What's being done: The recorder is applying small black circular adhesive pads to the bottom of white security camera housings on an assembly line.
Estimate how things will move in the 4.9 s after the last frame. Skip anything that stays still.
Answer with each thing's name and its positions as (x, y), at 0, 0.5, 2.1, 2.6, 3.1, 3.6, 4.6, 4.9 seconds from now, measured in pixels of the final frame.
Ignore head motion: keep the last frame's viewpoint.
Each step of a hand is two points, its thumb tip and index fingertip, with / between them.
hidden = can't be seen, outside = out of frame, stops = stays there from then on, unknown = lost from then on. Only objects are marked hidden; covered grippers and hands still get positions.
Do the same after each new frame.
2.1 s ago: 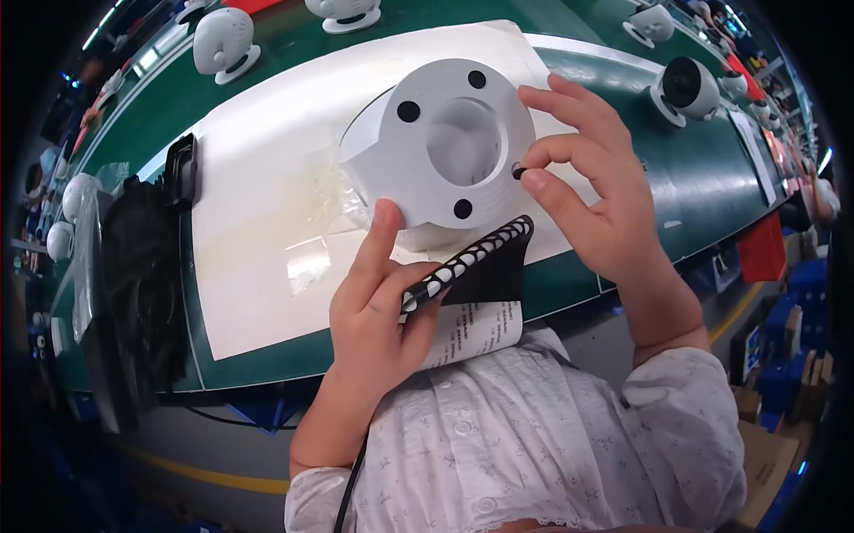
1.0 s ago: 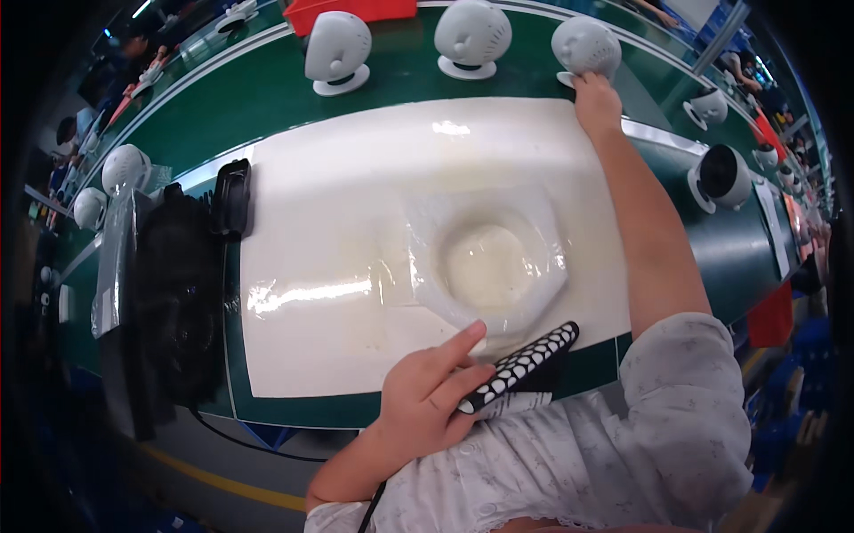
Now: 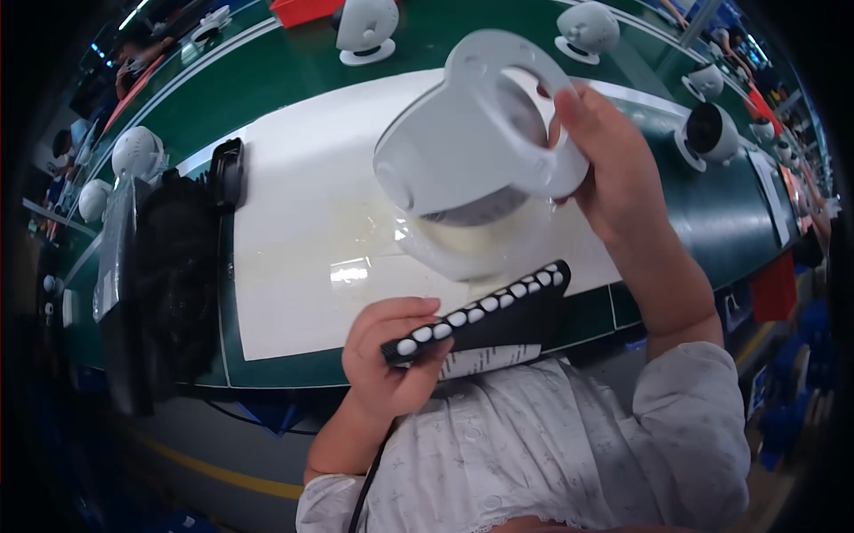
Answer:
black adhesive pad sheet: (487, 324) (479, 310) (465, 334) (471, 324) (451, 326) (426, 340) (438, 337) (448, 336)
white camera housing: (474, 131) (482, 191) (482, 191) (447, 206) (421, 215) (382, 227) (416, 212) (424, 210)
left hand: (441, 336)/(426, 321) (450, 325)/(421, 277) (435, 333)/(428, 322) (432, 329)/(428, 311) (408, 329)/(407, 313) (390, 341)/(384, 327) (405, 339)/(393, 328) (421, 330)/(409, 320)
right hand: (574, 87)/(526, 100) (519, 293)/(541, 226) (501, 337)/(514, 346) (511, 170)/(541, 105) (458, 175)/(488, 39) (393, 262)/(321, 222) (434, 272)/(431, 254) (452, 280)/(449, 271)

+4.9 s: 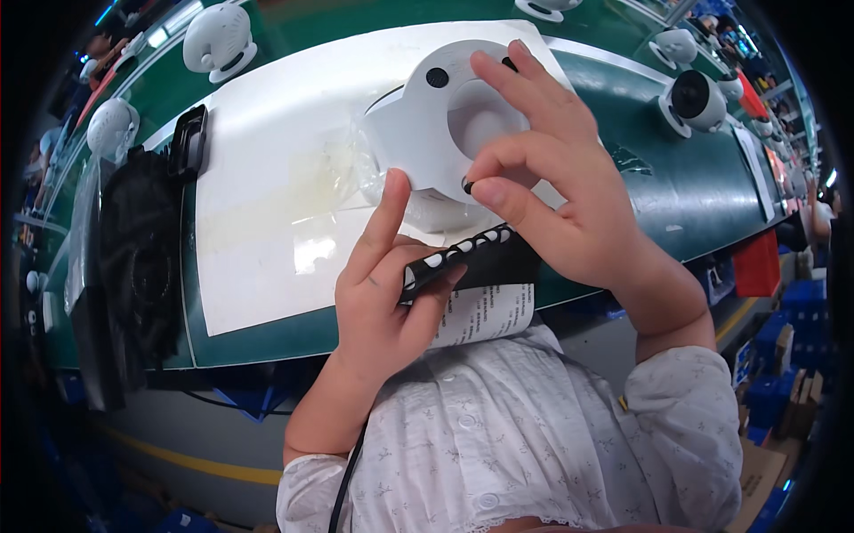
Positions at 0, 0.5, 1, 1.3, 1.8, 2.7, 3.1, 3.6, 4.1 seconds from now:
black adhesive pad sheet: (478, 269) (466, 282) (483, 262) (477, 262) (428, 278) (443, 275) (449, 279) (423, 269) (424, 276)
white camera housing: (451, 127) (460, 124) (459, 130) (455, 133) (418, 127) outside stops
white camera housing: (547, 7) (547, 7) (547, 7) (547, 7) (547, 7) (623, 26) (576, 14) (425, 107) (425, 107)
left hand: (442, 268)/(434, 250) (444, 275)/(445, 251) (439, 267)/(434, 250) (431, 267)/(425, 251) (389, 290)/(373, 276) (399, 288)/(376, 266) (403, 300)/(388, 276) (370, 279)/(349, 252) (377, 291)/(351, 273)
right hand: (497, 185)/(490, 178) (485, 278)/(488, 269) (547, 165)/(551, 157) (549, 190)/(548, 168) (485, 135)/(464, 108) (594, 39)/(601, 40) (611, 7)/(603, 5) (527, 167)/(504, 140) (513, 241)/(509, 206)

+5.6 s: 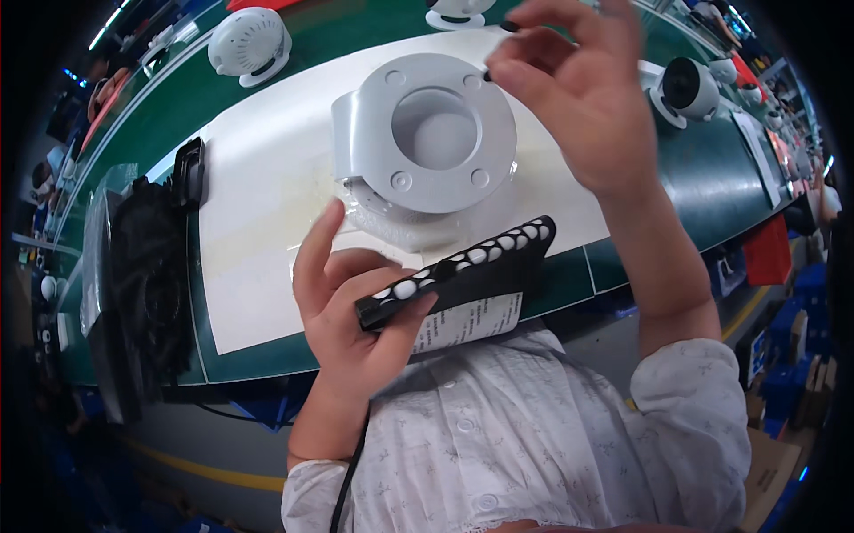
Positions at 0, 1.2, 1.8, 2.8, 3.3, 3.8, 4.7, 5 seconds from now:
black adhesive pad sheet: (464, 280) (466, 259) (464, 261) (466, 263) (471, 254) (469, 265) (461, 280) (461, 281)
white camera housing: (427, 136) (417, 139) (419, 132) (432, 131) (439, 131) (455, 104) outside outside
white camera housing: (460, 11) (460, 11) (460, 11) (460, 11) (460, 11) (460, 11) (624, 23) (626, 34)
left hand: (422, 290)/(401, 270) (430, 269)/(421, 246) (433, 266)/(420, 243) (437, 267)/(422, 255) (430, 263)/(415, 251) (429, 280)/(414, 259) (416, 303)/(402, 278) (418, 301)/(403, 274)
right hand: (510, 66)/outside (447, 123)/(399, 2) (440, 174)/(438, 165) (482, 248)/(488, 227) (512, 190)/(509, 172) (530, 109)/(500, 96) (596, 44)/(604, 38) (612, 30)/(621, 27)

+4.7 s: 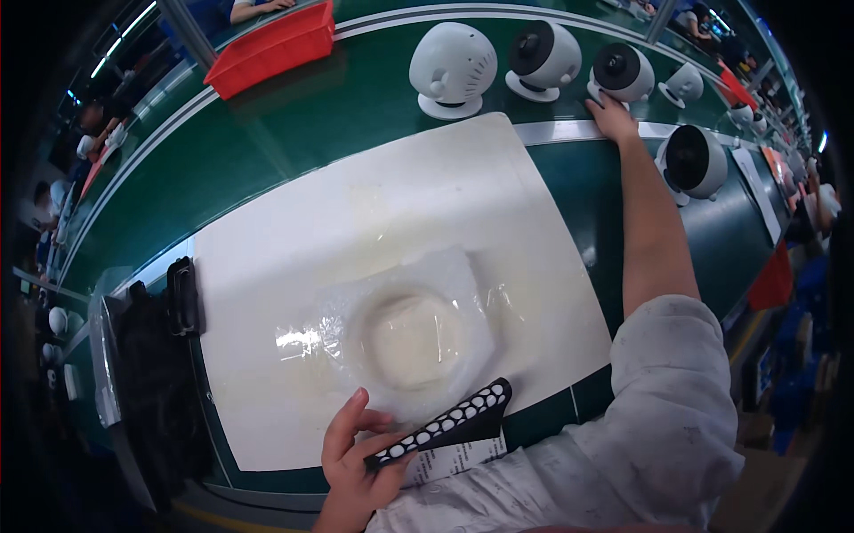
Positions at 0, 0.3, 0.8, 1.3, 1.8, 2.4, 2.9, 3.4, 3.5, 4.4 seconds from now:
black adhesive pad sheet: (447, 429) (447, 432) (442, 433) (444, 437) (440, 450) (436, 461) (426, 467) (449, 454) (457, 449) (454, 442)
white camera housing: (621, 73) (627, 102) (399, 383) (410, 377) (410, 377) (410, 377) (410, 377) (410, 377) (417, 377) (421, 345)
white camera housing: (452, 68) (452, 68) (452, 68) (526, 56) (576, 261) stops
left hand: (409, 447)/(394, 434) (410, 446)/(395, 435) (412, 447)/(393, 443) (416, 441)/(394, 439) (409, 458)/(386, 453) (423, 457)/(402, 463) (422, 459)/(410, 456) (423, 454)/(399, 457) (430, 447)/(407, 449) (424, 444)/(401, 441)
right hand: (591, 100)/(598, 90) (611, 94)/(621, 88) (427, 314)/(425, 315) (511, 100)/(516, 97) (558, 244)/(552, 233) (470, 449)/(474, 454) (456, 471)/(449, 496) (487, 373)/(536, 352) (465, 417)/(542, 394) (400, 403)/(338, 368)

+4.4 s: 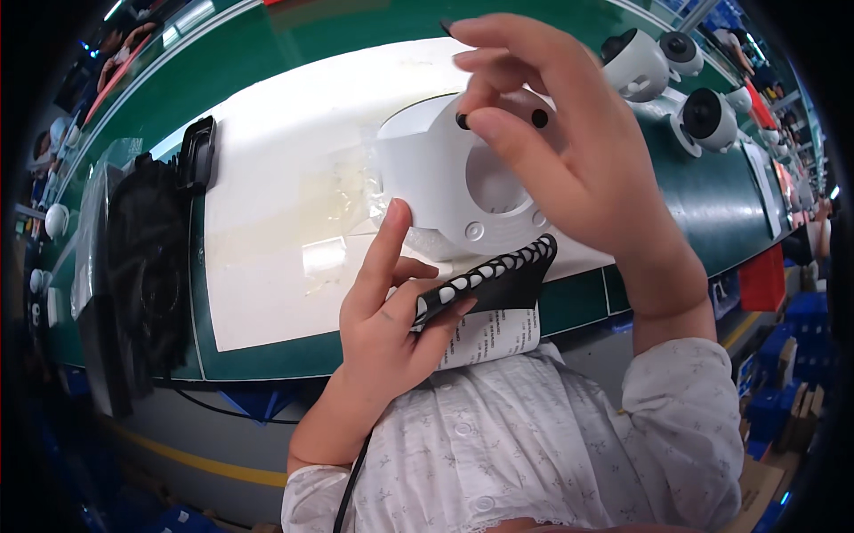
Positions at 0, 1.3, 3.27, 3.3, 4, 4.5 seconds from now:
black adhesive pad sheet: (491, 289) (474, 315) (479, 293) (476, 292) (489, 304) (464, 283)
white camera housing: (467, 173) (471, 155) outside stops
white camera housing: (635, 65) (635, 65) (635, 65) (635, 65) (547, 98) (485, 161)
left hand: (453, 296)/(431, 279) (478, 320)/(428, 287) (451, 316)/(414, 301) (445, 316)/(411, 299) (448, 315)/(447, 278) (423, 292)/(413, 261)
right hand: (485, 142)/(463, 37) (484, 291)/(478, 279) (471, 85)/(487, 61) (477, 105)/(490, 75) (612, 86)/(594, 66) (523, 287)/(517, 232)

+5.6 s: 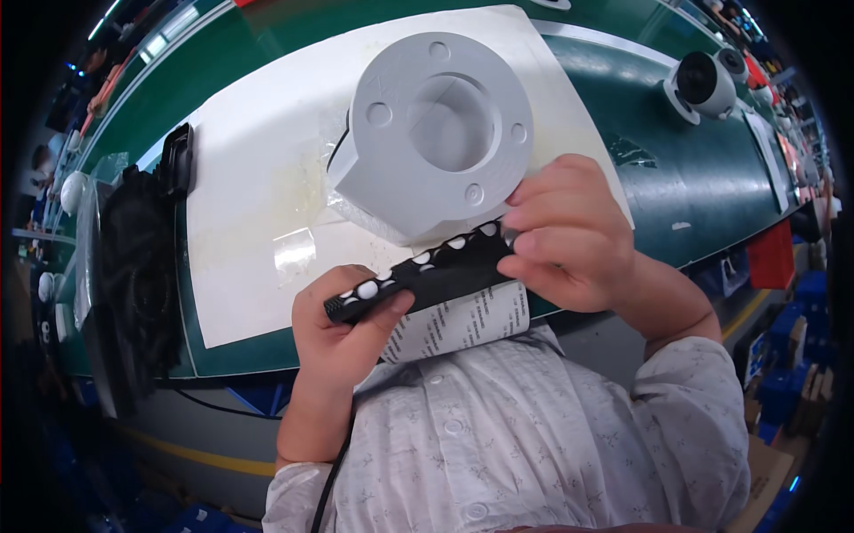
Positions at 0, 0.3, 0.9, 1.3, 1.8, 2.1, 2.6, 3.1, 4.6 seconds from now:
black adhesive pad sheet: (434, 280) (434, 284) (460, 285) (466, 276) (465, 275) (467, 279) (467, 285) (461, 290) (446, 290)
white camera housing: (431, 136) (431, 136) (431, 136) (434, 136) (436, 139) (415, 148) (406, 155) (415, 142) (437, 130)
left hand: (401, 294)/(376, 299) (410, 302)/(385, 302) (421, 304)/(400, 294) (432, 297)/(418, 280) (431, 298)/(416, 281) (434, 296)/(417, 278) (438, 300)/(418, 282) (440, 303)/(423, 285) (423, 289)/(420, 273)
right hand: (512, 249)/(516, 243) (494, 259)/(480, 247) (539, 166)/(590, 89) (467, 49)/outside (465, 63)/outside (404, 101)/(281, 1) (442, 115)/(318, 79) (457, 158)/(349, 133) (473, 288)/(469, 271)

